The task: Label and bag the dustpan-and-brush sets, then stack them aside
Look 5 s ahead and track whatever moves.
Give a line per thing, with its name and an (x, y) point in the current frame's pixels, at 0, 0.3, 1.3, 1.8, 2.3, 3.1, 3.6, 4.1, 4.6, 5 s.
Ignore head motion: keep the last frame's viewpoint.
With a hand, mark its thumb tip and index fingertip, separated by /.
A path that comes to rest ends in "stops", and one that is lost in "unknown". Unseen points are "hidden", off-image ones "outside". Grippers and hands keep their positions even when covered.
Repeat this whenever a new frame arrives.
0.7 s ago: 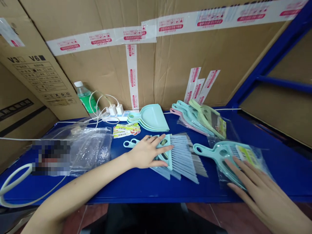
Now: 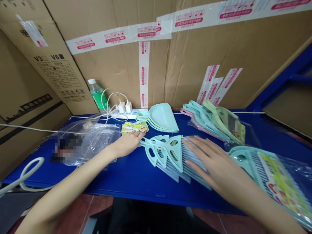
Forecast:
light blue dustpan: (162, 116) (162, 116) (163, 116) (135, 133) (135, 164) (140, 165) stops
light blue hand brush: (179, 153) (179, 153) (179, 153) (179, 153) (179, 153) (188, 149) (170, 145) (129, 159) (129, 157) (130, 156)
left hand: (137, 144)/(146, 133) (143, 139)/(148, 134) (154, 121)/(154, 125) (117, 148)/(125, 147) (115, 177)/(124, 176) (169, 144)/(169, 140) (150, 138)/(152, 136) (114, 157)/(118, 155) (117, 161)/(122, 152) (114, 156)/(119, 152)
right hand: (187, 160)/(180, 143) (161, 168)/(159, 143) (162, 155)/(161, 141) (175, 150)/(174, 139) (179, 148)/(178, 139) (182, 147)/(184, 132) (199, 144)/(196, 130) (174, 155)/(165, 146) (153, 191)/(143, 169) (153, 183)/(141, 174)

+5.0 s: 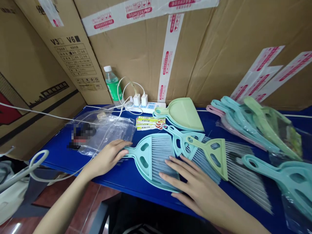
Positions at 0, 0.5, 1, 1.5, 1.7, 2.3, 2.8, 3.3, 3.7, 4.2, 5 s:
yellow-green paper label: (150, 123) (150, 123) (150, 123) (150, 123) (150, 123) (150, 122) (157, 123) (166, 153) (163, 160) stops
left hand: (129, 151)/(134, 147) (134, 149)/(133, 154) (136, 150)/(132, 155) (131, 144)/(132, 147) (136, 138)/(138, 137) (160, 126)/(160, 128) (149, 122)/(153, 124) (156, 171)/(162, 173) (155, 179)/(159, 180) (156, 184)/(160, 183) (131, 157)/(137, 141)
right hand: (173, 187)/(159, 175) (173, 186)/(159, 176) (172, 188)/(158, 178) (170, 191)/(157, 176) (169, 190)/(157, 176) (170, 193)/(160, 174) (174, 187)/(164, 170) (186, 170)/(172, 159) (176, 177)/(164, 160) (173, 179)/(163, 163) (177, 179)/(165, 158)

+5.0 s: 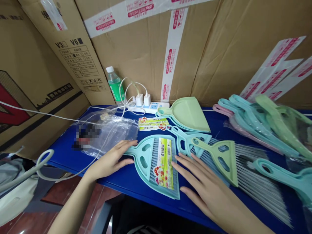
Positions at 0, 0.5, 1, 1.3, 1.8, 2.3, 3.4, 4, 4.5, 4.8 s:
light blue dustpan: (156, 163) (155, 171) (178, 177) (180, 174) (181, 173) (179, 172) (176, 173) (170, 175) (168, 176) (160, 172)
light blue hand brush: (152, 160) (148, 168) (172, 170) (174, 165) (174, 166) (172, 166) (169, 165) (163, 167) (161, 169) (154, 166)
yellow-green paper label: (164, 163) (164, 171) (192, 178) (193, 174) (194, 173) (191, 173) (188, 173) (180, 173) (178, 176) (171, 172)
clear plastic bag: (113, 135) (113, 135) (113, 135) (113, 138) (124, 152) (135, 158) (141, 166) (143, 169) stops
left hand: (133, 158)/(139, 142) (123, 161)/(127, 140) (127, 140)/(125, 129) (119, 141)/(120, 128) (122, 147)/(129, 139) (137, 149)/(141, 148) (126, 146)/(129, 144) (132, 151)/(131, 146) (132, 150)/(131, 146) (127, 149)/(126, 146)
right hand: (181, 182)/(168, 161) (190, 174)/(181, 149) (196, 171)/(186, 149) (200, 169)/(192, 147) (199, 169)/(193, 147) (196, 169)/(192, 147) (192, 167)/(190, 147) (184, 166)/(178, 148) stops

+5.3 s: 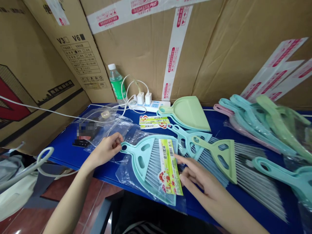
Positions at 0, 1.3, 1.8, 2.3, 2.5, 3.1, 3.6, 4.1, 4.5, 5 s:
light blue dustpan: (154, 166) (148, 161) (149, 162) (149, 163) (149, 163) (148, 162) (151, 158) (157, 151) (154, 151) (154, 150)
light blue hand brush: (150, 161) (145, 157) (146, 158) (146, 158) (146, 158) (147, 157) (149, 153) (157, 145) (154, 145) (154, 144)
yellow-green paper label: (169, 166) (162, 162) (161, 163) (157, 163) (157, 162) (157, 161) (153, 166) (155, 156) stops
clear plastic bag: (147, 166) (149, 163) (149, 164) (149, 164) (149, 164) (152, 167) (154, 167) (156, 160) stops
left hand: (121, 145)/(122, 145) (117, 142)/(124, 141) (118, 141)/(125, 140) (118, 141)/(126, 139) (118, 140)/(125, 138) (156, 201)/(162, 193) (134, 189)/(136, 192) (131, 156)/(134, 159) (134, 163)/(138, 155) (135, 162)/(135, 167)
right hand: (180, 170)/(171, 154) (183, 186)/(168, 175) (178, 188)/(164, 175) (169, 190)/(161, 176) (169, 190)/(161, 178) (171, 146)/(163, 141) (171, 144)/(165, 143) (180, 154)/(174, 156) (171, 157)/(169, 163) (171, 167)/(173, 171)

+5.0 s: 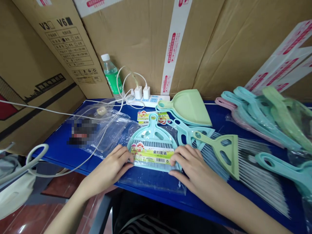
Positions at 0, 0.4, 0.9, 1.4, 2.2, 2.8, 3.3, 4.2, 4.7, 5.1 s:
clear plastic bag: (153, 157) (149, 154) (148, 154) (148, 153) (148, 154) (148, 154) (148, 155) (148, 149) stops
left hand: (133, 162)/(133, 166) (130, 162)/(134, 158) (144, 165)/(146, 161) (145, 165)/(147, 166) (131, 163)/(132, 167) (128, 165)/(129, 168) (126, 177)/(129, 169) (126, 161)/(128, 166) (130, 151)/(130, 154) (131, 149)/(131, 153)
right hand: (171, 165)/(173, 169) (167, 164)/(170, 169) (168, 161)/(167, 167) (166, 160)/(163, 167) (167, 163)/(160, 166) (171, 164)/(162, 170) (165, 167)/(165, 173) (164, 177)/(170, 174) (168, 156)/(165, 163) (171, 156)/(162, 155)

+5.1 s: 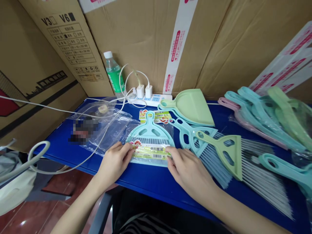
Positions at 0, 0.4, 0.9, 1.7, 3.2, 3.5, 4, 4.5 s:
left hand: (133, 148)/(132, 152) (132, 148)/(132, 153) (132, 150)/(133, 151) (135, 168)/(141, 155) (144, 168)/(152, 153) (133, 164)/(142, 152) (132, 161)/(141, 152) (130, 160)/(140, 153)
right hand: (174, 155)/(164, 154) (176, 154)/(162, 148) (160, 164)/(150, 156) (163, 162)/(152, 156) (160, 164)/(154, 154) (164, 163)/(156, 154) (166, 162)/(157, 156) (168, 163)/(158, 156)

